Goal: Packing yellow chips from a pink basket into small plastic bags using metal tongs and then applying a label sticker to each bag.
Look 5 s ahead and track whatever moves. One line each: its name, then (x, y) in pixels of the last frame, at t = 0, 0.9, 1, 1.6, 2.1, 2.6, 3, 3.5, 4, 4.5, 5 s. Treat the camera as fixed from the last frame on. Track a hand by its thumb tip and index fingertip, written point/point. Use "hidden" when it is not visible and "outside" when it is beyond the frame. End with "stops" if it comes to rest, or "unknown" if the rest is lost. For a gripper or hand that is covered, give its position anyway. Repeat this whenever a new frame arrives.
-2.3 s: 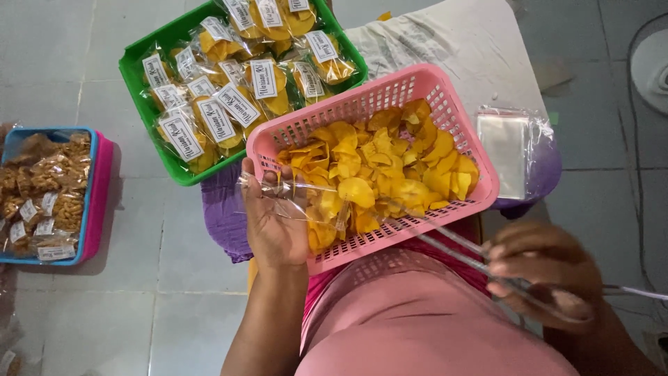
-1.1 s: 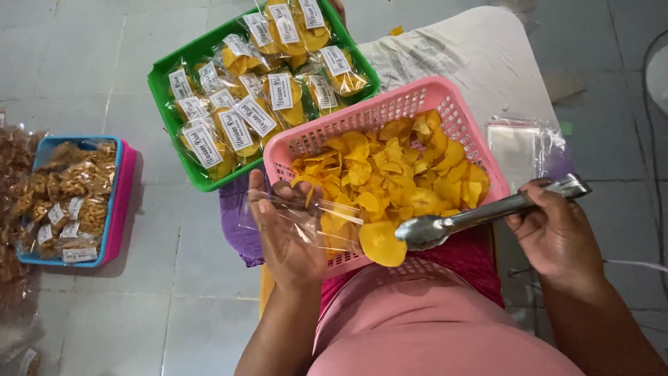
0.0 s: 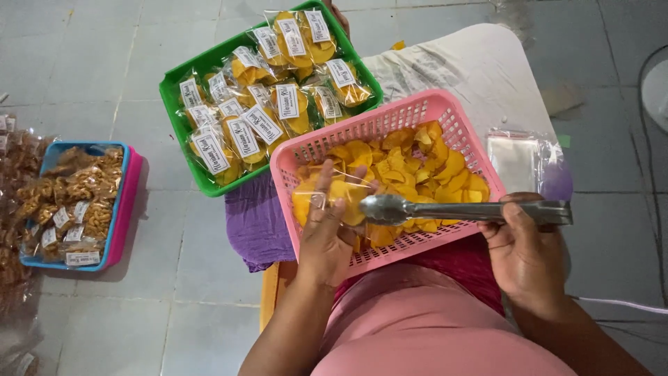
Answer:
metal tongs: (466, 211) (448, 211) (456, 208) (446, 209) (446, 204) (444, 207) (525, 200) (475, 256) (477, 249) (466, 243) (477, 187)
small clear plastic bag: (332, 201) (347, 212) (347, 217) (359, 204) (368, 194) (368, 201) (306, 172) (315, 176) stops
round yellow chip: (351, 204) (338, 203) (345, 199) (331, 191) (338, 189) (336, 190) (272, 184) (279, 183) stops
left hand: (343, 200)/(329, 162) (396, 252)/(410, 228) (350, 215)/(351, 189) (345, 198)/(354, 170) (364, 200)/(389, 221) (329, 187)/(354, 177) (269, 192)/(293, 179) (274, 189)/(297, 174) stops
right hand: (511, 212)/(509, 203) (498, 211)/(496, 202) (507, 209)/(505, 200) (489, 214)/(491, 206) (492, 203)/(500, 205) (490, 205)/(496, 202) (560, 227)/(587, 200) (506, 287)/(512, 262) (516, 291)/(511, 265) (497, 280)/(495, 266) (509, 199)/(514, 179)

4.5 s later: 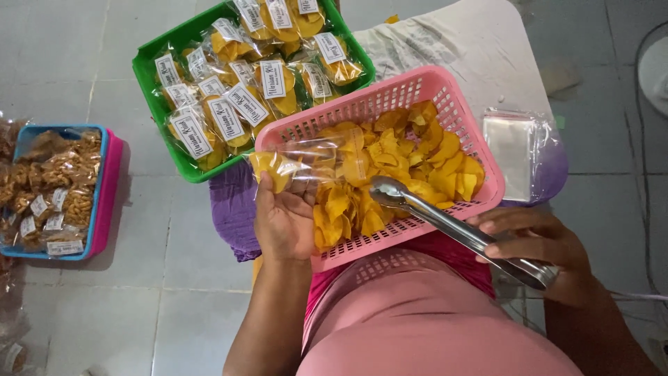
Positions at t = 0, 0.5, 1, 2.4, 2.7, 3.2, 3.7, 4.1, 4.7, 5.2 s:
metal tongs: (461, 232) (474, 174) (452, 151) (494, 156) (470, 150) (466, 151) (483, 154) (463, 164) (439, 173) (486, 164)
small clear plastic bag: (307, 161) (307, 162) (306, 163) (318, 162) (322, 168) (329, 167) (329, 165) (335, 173) (337, 172) (315, 154)
round yellow chip: (271, 169) (272, 170) (271, 169) (288, 168) (293, 169) (300, 166) (298, 166) (307, 169) (303, 168) (283, 161)
round yellow chip: hidden (359, 171) (350, 174) (366, 166) (351, 174) (348, 168) (342, 171) (344, 178) (321, 174) (321, 159)
left hand: (263, 178)/(286, 165) (265, 178)/(285, 160) (263, 179)/(287, 163) (280, 173)/(301, 149) (282, 174)/(304, 150) (288, 173)/(316, 168) (286, 175)/(306, 173) (300, 175)/(320, 159) (300, 172)/(327, 163) (279, 170)/(309, 165)
right hand: (492, 270)/(490, 256) (506, 187)/(512, 166) (489, 155)/(486, 144) (553, 155)/(548, 142) (527, 144)/(523, 132) (523, 146)/(516, 142) (539, 160)/(539, 148) (517, 161)/(519, 148) (486, 184)/(497, 162) (542, 197)/(570, 164)

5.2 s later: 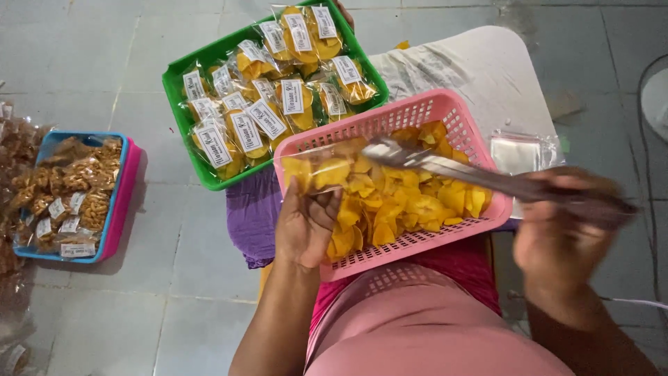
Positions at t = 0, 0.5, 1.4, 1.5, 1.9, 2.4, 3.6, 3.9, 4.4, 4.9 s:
metal tongs: (491, 181) (465, 151) (454, 146) (458, 143) (456, 144) (505, 145) (491, 176) (497, 173) (510, 175) (501, 184)
small clear plastic bag: (327, 167) (322, 167) (323, 168) (324, 169) (325, 169) (327, 169) (329, 173) (339, 176) stops
round yellow chip: (331, 172) (325, 174) (327, 172) (328, 174) (328, 173) (332, 172) (335, 176) (343, 182) (343, 174) (342, 175)
round yellow chip: hidden hidden hidden hidden hidden (395, 150) (375, 165) (382, 171) (385, 166) (373, 165)
right hand: (544, 213)/(570, 182) (488, 159)/(498, 142) (484, 150)/(492, 136) (490, 149)/(497, 135) (486, 151)/(495, 136) (554, 147)/(555, 139) (544, 177)/(551, 171) (554, 170)/(558, 166) (560, 182)/(579, 168) (548, 192)/(568, 179)

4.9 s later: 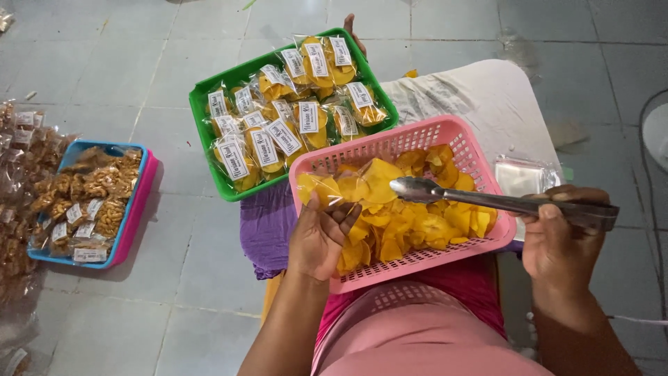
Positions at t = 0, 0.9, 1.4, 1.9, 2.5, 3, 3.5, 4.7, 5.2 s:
metal tongs: (501, 203) (475, 210) (465, 235) (470, 218) (468, 212) (473, 225) (482, 193) (481, 159) (507, 164)
small clear plastic bag: (345, 187) (343, 194) (341, 194) (343, 195) (356, 198) (354, 194) (336, 185) stops
round yellow chip: (380, 181) (372, 196) (357, 195) (357, 197) (354, 199) (347, 197) (332, 190) (326, 194) (334, 191)
left hand: (311, 196)/(329, 201) (331, 200)/(337, 190) (349, 206)/(336, 174) (336, 203)/(346, 192) (316, 195)/(343, 189) (312, 193)/(337, 184) (294, 192)/(319, 184) stops
right hand: (545, 211)/(564, 199) (515, 222)/(537, 208) (488, 252)/(518, 241) (505, 232)/(525, 220) (500, 228)/(526, 204) (501, 248)/(535, 230) (501, 209)/(522, 186) (511, 170)/(528, 154) (551, 168)/(551, 163)

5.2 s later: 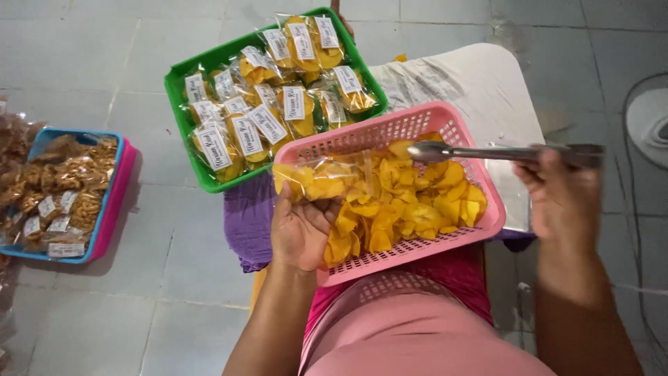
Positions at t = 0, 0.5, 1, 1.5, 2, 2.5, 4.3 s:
metal tongs: (503, 154) (489, 168) (459, 178) (504, 180) (428, 202) stops
small clear plastic bag: (324, 178) (327, 179) (329, 177) (328, 177) (339, 193) (404, 202) hidden
yellow chip: (403, 150) (371, 171) (343, 173) hidden hidden hidden hidden
left hand: (282, 184)/(312, 173) (290, 184)/(317, 173) (291, 184)/(315, 173) (288, 184)/(312, 172) (294, 191)/(318, 172) (329, 211)/(355, 181) outside
right hand: (547, 158)/(547, 152) (538, 170)/(540, 161) (510, 199)/(520, 174) (554, 210)/(588, 190) (458, 280)/(451, 240) (437, 229)/(455, 221) (461, 362)/(462, 367)

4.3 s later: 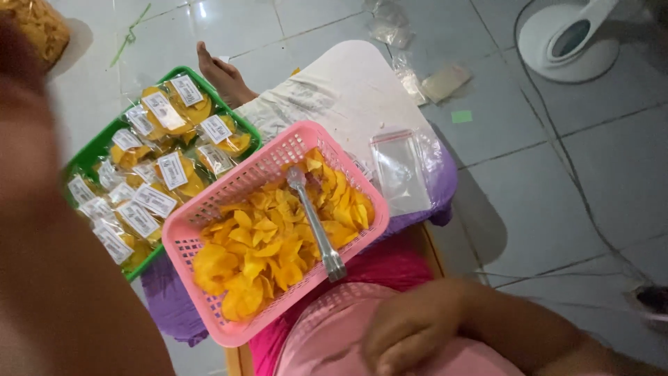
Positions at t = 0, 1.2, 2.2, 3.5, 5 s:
small clear plastic bag: hidden (255, 223) (262, 226) (301, 243) (312, 237)
white printed label: hidden hidden (380, 144) (327, 223) (314, 235)
left hand: outside (248, 252)/(246, 218) (256, 252)/(252, 216) (298, 259)/(287, 221) (295, 259)/(289, 219)
right hand: (382, 367)/(394, 367) (373, 157)/(374, 158) (387, 148)/(386, 136) (349, 209)/(344, 199) (338, 235)/(338, 225)

